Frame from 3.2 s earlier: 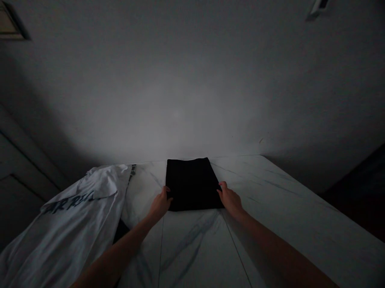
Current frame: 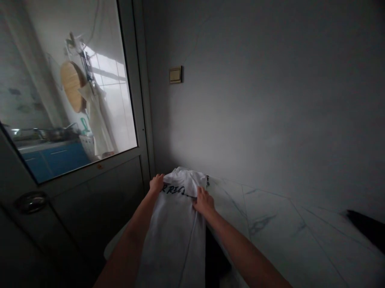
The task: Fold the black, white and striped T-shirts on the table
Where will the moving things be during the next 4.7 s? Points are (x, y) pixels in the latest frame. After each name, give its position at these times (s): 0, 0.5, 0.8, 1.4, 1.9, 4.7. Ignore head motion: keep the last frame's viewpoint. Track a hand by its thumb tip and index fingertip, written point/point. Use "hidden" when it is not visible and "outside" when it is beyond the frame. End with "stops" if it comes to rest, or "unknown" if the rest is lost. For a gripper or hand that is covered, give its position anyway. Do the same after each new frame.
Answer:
white T-shirt with dark lettering: (176, 228) (194, 232) outside outside outside (270, 264)

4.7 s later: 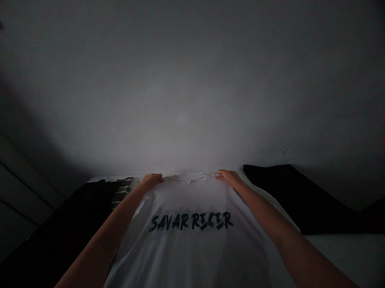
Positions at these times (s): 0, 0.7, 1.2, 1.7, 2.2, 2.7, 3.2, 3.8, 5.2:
white T-shirt with dark lettering: (191, 256) (195, 249) (196, 274) (196, 274) (196, 274) (196, 274) (196, 274) (197, 269) (194, 255)
left hand: (162, 180)/(159, 182) (177, 186)/(176, 179) (178, 209)/(177, 197) (173, 279)/(172, 249) outside outside outside outside outside
right hand: (216, 177)/(219, 179) (199, 189)/(200, 180) (199, 213)/(202, 201) (221, 265)/(221, 242) outside outside outside outside outside

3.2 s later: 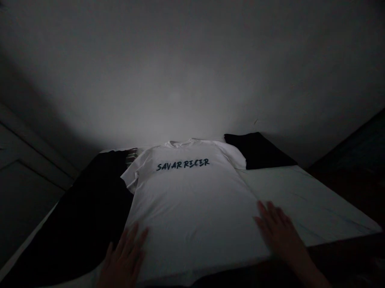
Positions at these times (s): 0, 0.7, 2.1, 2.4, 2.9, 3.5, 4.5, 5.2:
left hand: (144, 249)/(151, 229) (126, 253)/(123, 255) (145, 230)/(145, 211) (178, 201)/(177, 186) (173, 172)/(173, 164) (162, 151)/(159, 147) (178, 155)/(176, 149) (161, 192)/(159, 181)
right hand: (250, 220)/(248, 202) (267, 221)/(274, 223) (243, 207)/(245, 193) (196, 197)/(191, 185) (191, 174)/(187, 166) (201, 148)/(204, 143) (184, 154)/(184, 150) (220, 180)/(222, 171)

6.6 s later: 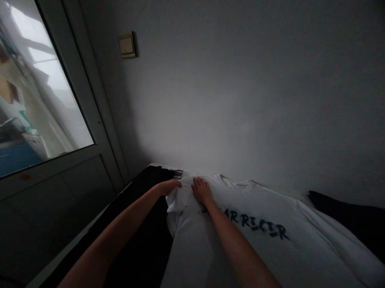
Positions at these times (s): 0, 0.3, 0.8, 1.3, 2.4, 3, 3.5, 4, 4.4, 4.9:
white T-shirt with dark lettering: (247, 252) (246, 257) (244, 261) (242, 262) (239, 271) (238, 272) (235, 257) (235, 257) (247, 250) (248, 252)
left hand: (184, 189)/(183, 191) (178, 183)/(177, 181) (176, 180)/(176, 177) (163, 177)/(167, 171) (168, 193)/(163, 190) (161, 192)/(162, 186) (173, 181)/(172, 174) (198, 182)/(192, 183) (306, 213)/(302, 203) (319, 222)/(310, 207)
right hand: (193, 185)/(194, 178) (191, 185)/(193, 179) (191, 185)/(193, 178) (190, 183)/(191, 178) (188, 198)/(188, 190) (177, 205)/(180, 193) (175, 197)/(177, 187) (278, 207)/(275, 200) (336, 218)/(335, 217) (336, 216)/(333, 215)

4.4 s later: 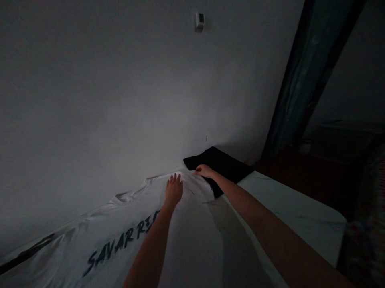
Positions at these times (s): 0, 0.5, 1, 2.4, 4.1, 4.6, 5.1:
white T-shirt with dark lettering: (153, 260) (155, 261) (155, 266) (157, 269) (149, 282) outside outside
left hand: (179, 184)/(178, 177) (188, 184)/(184, 176) (195, 186)/(185, 177) (189, 185)/(183, 178) outside outside outside
right hand: (195, 173)/(195, 172) (192, 173)/(193, 172) (202, 166)/(202, 165) (193, 185)/(191, 178) unknown

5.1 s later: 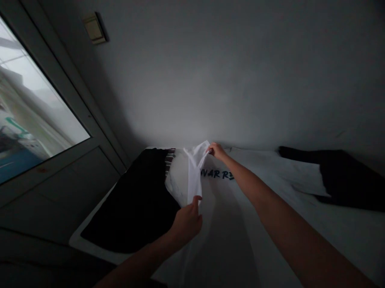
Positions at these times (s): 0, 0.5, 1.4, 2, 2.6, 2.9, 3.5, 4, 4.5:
white T-shirt with dark lettering: (232, 210) (241, 212) (234, 201) (232, 201) (232, 199) (232, 201) (232, 202) (230, 201) (235, 206)
left hand: (198, 217)/(200, 200) (203, 225)/(211, 213) (198, 150)/(199, 150) (195, 149)/(199, 149) (206, 157)/(206, 152) (210, 158)/(210, 153) (219, 165)/(221, 158) (221, 168)/(221, 157) (213, 169)/(211, 160)
right hand: (208, 152)/(208, 153) (225, 164)/(222, 164) (232, 178)/(226, 179) (229, 159)/(230, 160) (209, 160)/(210, 154) (228, 173)/(233, 167) (227, 174)/(227, 176) (235, 157)/(233, 156) (216, 165)/(221, 157)

